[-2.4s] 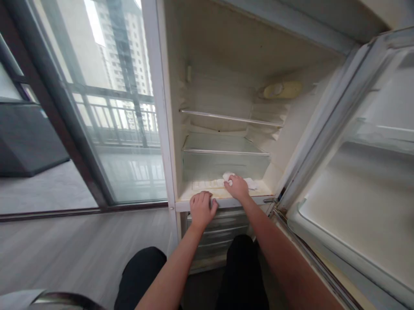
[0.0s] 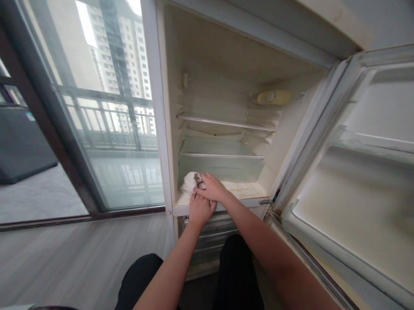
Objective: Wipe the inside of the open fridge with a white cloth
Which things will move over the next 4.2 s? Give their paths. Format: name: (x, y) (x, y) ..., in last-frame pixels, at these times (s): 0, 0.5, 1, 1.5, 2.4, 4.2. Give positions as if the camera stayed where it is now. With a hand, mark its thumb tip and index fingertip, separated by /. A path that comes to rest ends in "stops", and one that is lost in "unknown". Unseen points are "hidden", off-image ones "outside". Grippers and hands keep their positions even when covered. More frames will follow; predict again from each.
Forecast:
white cloth: (191, 182) (218, 180) (202, 183) (181, 187) (247, 185) (232, 189)
clear plastic crisper drawer: (220, 166) (220, 166) (220, 166) (220, 166) (220, 166) (224, 179)
left hand: (213, 199)/(210, 194) (213, 198)/(211, 194) (213, 198)/(211, 193) (211, 210)/(211, 201) (215, 209)/(212, 195) (210, 221)/(211, 213)
right hand: (196, 189)/(200, 181) (222, 181)/(223, 176) unknown

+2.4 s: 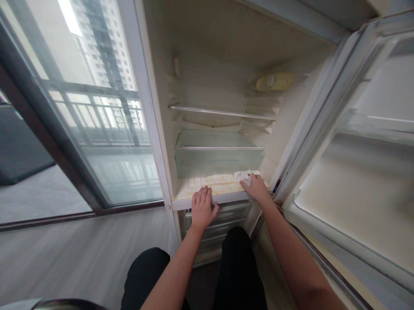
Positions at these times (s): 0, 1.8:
white cloth: (246, 177) (232, 182)
clear plastic crisper drawer: (219, 159) (223, 173)
left hand: (215, 203)/(211, 189) (210, 215)/(211, 207)
right hand: (243, 182)/(249, 177) (236, 177)/(232, 176)

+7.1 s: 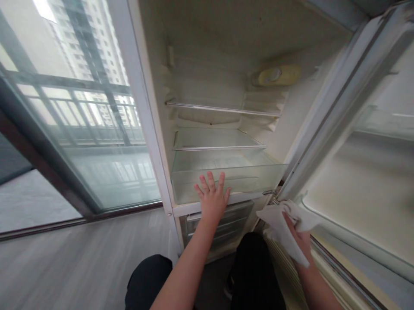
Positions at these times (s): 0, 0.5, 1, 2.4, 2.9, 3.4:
white cloth: (286, 226) (309, 254) (290, 241) (310, 257) hidden hidden
clear plastic crisper drawer: (226, 176) (220, 161) (220, 158) (229, 156) stops
left hand: (226, 188)/(222, 172) (226, 176)/(213, 159) (226, 166)/(209, 152) outside/(356, 292) (350, 263)/(341, 248) (329, 235)/(328, 209)
right hand: (284, 212)/(284, 207) (304, 241)/(303, 235) (288, 246)/(284, 232) unknown

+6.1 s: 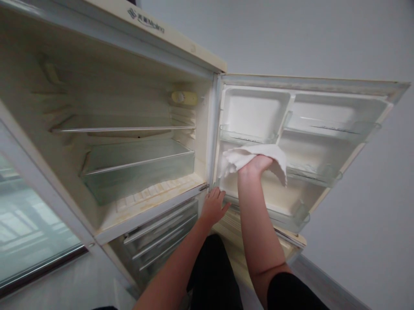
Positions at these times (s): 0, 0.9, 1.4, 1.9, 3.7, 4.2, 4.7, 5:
white cloth: (252, 157) hidden hidden hidden (331, 120) (337, 118) (344, 115) (369, 114)

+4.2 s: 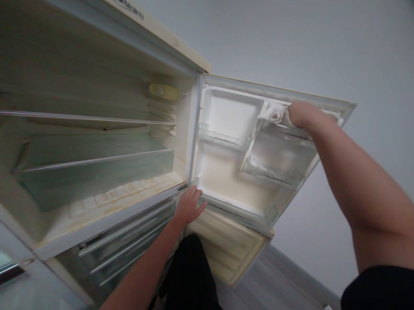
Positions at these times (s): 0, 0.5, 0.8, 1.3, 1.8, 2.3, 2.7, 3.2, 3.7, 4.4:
white cloth: (299, 127) (303, 125) (318, 126) (311, 160) (279, 161) (252, 162) (266, 167) (273, 180) (240, 180) (272, 191)

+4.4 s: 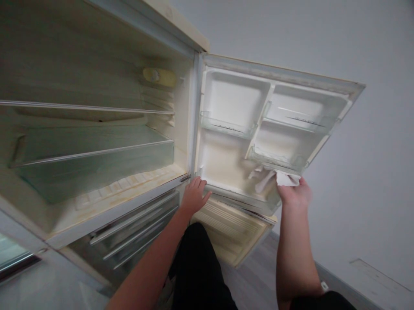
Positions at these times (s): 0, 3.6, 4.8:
white cloth: (274, 178) (231, 192) (227, 153)
right hand: (297, 172)/(296, 159) (239, 199)/(231, 192) (236, 147)/(234, 143)

